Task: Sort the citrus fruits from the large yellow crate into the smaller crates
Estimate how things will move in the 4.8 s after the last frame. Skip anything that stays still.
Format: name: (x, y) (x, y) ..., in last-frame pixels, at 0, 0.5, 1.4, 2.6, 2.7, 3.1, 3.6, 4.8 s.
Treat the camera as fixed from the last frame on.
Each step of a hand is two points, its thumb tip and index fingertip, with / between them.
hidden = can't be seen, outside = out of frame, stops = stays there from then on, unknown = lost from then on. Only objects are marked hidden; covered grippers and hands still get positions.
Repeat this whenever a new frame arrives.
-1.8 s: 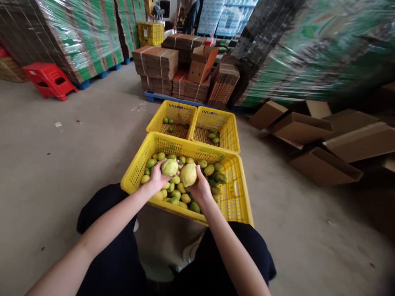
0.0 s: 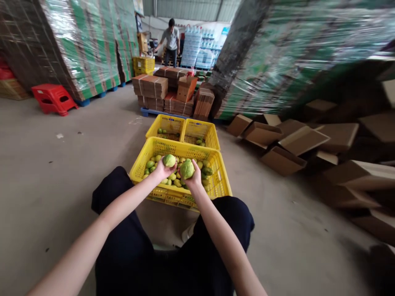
large ridged yellow-green citrus fruit: (187, 169) (192, 163) (191, 162) (188, 164) stops
left hand: (167, 157)/(173, 155) (174, 151)/(176, 151) unknown

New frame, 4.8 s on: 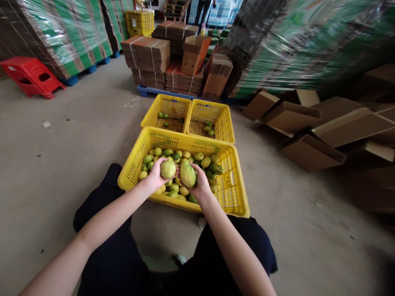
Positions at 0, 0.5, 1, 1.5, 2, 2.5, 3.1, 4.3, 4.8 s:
ridged yellow-green citrus fruit: (168, 169) (168, 166) (167, 166) (167, 165) (169, 173) (169, 175) (167, 172) (166, 162) (167, 159)
left hand: (167, 160)/(171, 160) (166, 159)/(170, 159) (163, 158)/(168, 158) (164, 157)/(172, 156) (170, 159)/(174, 166) (170, 160)/(172, 168) (167, 158)/(169, 161) (161, 153)/(169, 155) (163, 153)/(174, 158)
right hand: (189, 164)/(186, 165) (196, 164)/(190, 162) (194, 162)/(190, 162) (197, 161)/(191, 162) (191, 163)/(187, 172) (188, 169)/(186, 178) (188, 165)/(187, 175) (195, 162)/(189, 164) (195, 163)/(189, 161)

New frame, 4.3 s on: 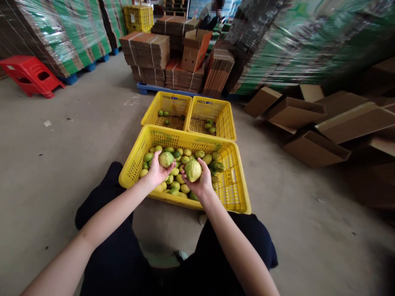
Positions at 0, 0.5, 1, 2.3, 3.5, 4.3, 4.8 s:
ridged yellow-green citrus fruit: (166, 160) (167, 157) (171, 158) (172, 158) (174, 163) (172, 160) (172, 157)
large ridged yellow-green citrus fruit: (193, 170) (191, 167) (190, 166) (187, 163) (191, 165) stops
left hand: (162, 151)/(170, 153) (163, 151)/(175, 155) (166, 150)/(178, 158) (179, 154)/(175, 160) (168, 166)/(178, 155) (175, 157)/(171, 156) (167, 149)/(177, 152)
right hand: (196, 159)/(190, 162) (195, 161)/(189, 159) (194, 159)/(185, 160) (182, 164)/(182, 162) (195, 170)/(190, 155) (193, 156)/(193, 159) (197, 154)/(192, 156)

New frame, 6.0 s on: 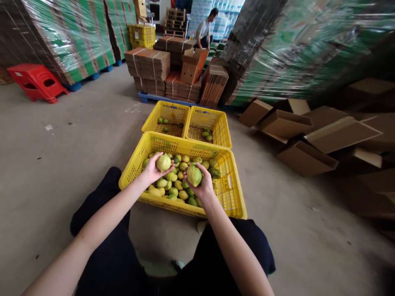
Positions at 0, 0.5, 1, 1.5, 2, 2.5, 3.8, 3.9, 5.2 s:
ridged yellow-green citrus fruit: (164, 163) (167, 162) (173, 143) (178, 125) stops
large ridged yellow-green citrus fruit: (194, 175) (204, 182) (197, 185) (195, 191) (192, 180) hidden (191, 138) stops
large smooth yellow citrus fruit: hidden hidden hidden hidden hidden hidden (228, 181) (229, 187) (210, 181)
right hand: (195, 164)/(192, 165) (205, 170)/(205, 173) (198, 171)/(199, 176) (192, 182)/(195, 185) (193, 168)/(195, 169) unknown

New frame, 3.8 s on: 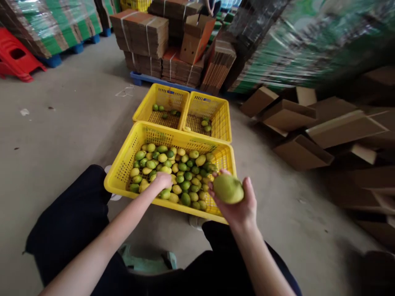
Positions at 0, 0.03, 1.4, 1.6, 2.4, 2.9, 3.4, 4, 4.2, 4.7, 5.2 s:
large smooth yellow citrus fruit: (228, 189) (229, 196) (208, 191) (200, 194) (190, 185) (187, 182) (188, 186) (184, 189) (184, 189) (197, 177) (194, 177)
round dark green citrus fruit: hidden hidden (181, 156) (167, 171) (169, 178) (167, 175) (166, 173) (164, 180) (164, 180) (171, 174) (172, 173)
left hand: (174, 183)/(173, 181) (178, 179)/(177, 178) (184, 167)/(181, 148) (174, 183)/(172, 159) (172, 185)/(175, 172) (167, 179)/(173, 171) (174, 183)/(166, 168) (168, 166)/(161, 189) (167, 166)/(160, 189) (174, 188)/(170, 166) (172, 185)/(171, 165)
right hand: (237, 172)/(222, 170) (242, 178)/(224, 177) (217, 193)/(206, 181) (194, 207)/(199, 178) (182, 190)/(196, 175) (184, 186)/(191, 173) (179, 190)/(189, 175) (187, 172)/(176, 191) (187, 171)/(177, 192) (187, 183)/(204, 169) (187, 183)/(198, 170)

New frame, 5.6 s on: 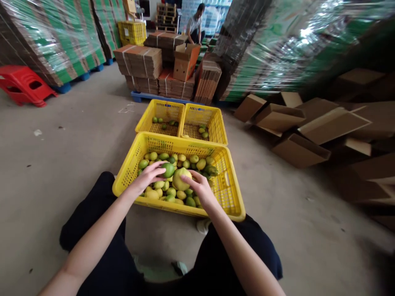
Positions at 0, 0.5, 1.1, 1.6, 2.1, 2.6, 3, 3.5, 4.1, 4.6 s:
large smooth yellow citrus fruit: (182, 178) (185, 181) (184, 179) (187, 184) (186, 182) (185, 181) (186, 179) (184, 180) (185, 184) (190, 187)
round dark green citrus fruit: (167, 170) (163, 170) (164, 170) (158, 175) (160, 173) (161, 171) (158, 173) (158, 174) (160, 176) (165, 176)
left hand: (166, 168)/(169, 163) (170, 164)/(166, 166) (163, 161)/(167, 163) (159, 162)/(162, 168) unknown
right hand: (180, 175)/(181, 172) (186, 168)/(180, 170) (189, 168)/(186, 168) (189, 165)/(185, 171) (192, 170)/(188, 170) (187, 174)/(188, 173) (189, 170)/(188, 171) (188, 171)/(187, 171) (187, 173)/(187, 174) (193, 178)/(191, 178)

